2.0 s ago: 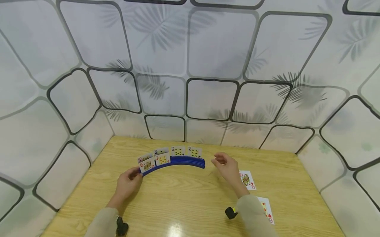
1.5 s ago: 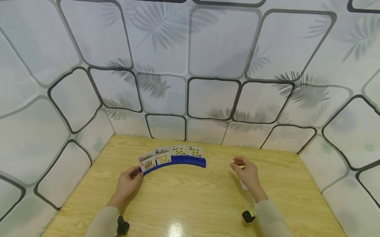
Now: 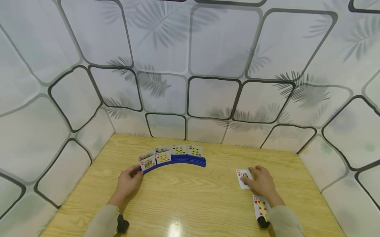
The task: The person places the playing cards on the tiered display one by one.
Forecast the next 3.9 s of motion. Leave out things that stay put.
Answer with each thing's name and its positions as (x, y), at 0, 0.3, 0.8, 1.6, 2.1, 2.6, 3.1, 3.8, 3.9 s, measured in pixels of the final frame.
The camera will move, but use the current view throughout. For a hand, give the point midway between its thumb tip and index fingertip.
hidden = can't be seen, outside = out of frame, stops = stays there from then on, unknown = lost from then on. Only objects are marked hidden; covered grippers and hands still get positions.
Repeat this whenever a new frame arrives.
queen of hearts playing card: (245, 179) (245, 179) (245, 179) (245, 175) (237, 171) (226, 168) (212, 166) (195, 164) (193, 163)
right hand: (245, 172) (245, 173) (245, 174) (248, 166) (239, 161) (228, 160) (214, 159) (198, 157) (196, 157)

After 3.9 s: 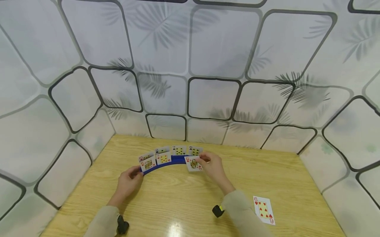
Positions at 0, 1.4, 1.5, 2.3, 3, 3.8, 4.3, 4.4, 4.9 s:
queen of hearts playing card: (194, 164) (182, 157) stops
right hand: (196, 158) (184, 153) (184, 153) (183, 154) (183, 155) (190, 157) (212, 166) (218, 169) (239, 179)

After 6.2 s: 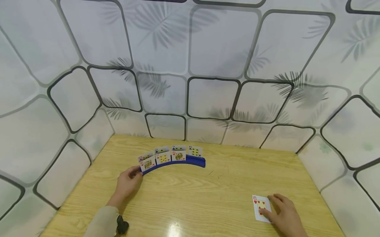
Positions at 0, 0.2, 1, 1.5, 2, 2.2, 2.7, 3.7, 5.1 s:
eight of hearts playing card: (262, 209) (263, 209) (263, 209) (260, 208) (257, 201) (253, 196) (236, 182) (208, 163) (195, 158)
right hand: (263, 203) (263, 203) (264, 204) (264, 198) (260, 191) (256, 187) (242, 177) (214, 161) (201, 157)

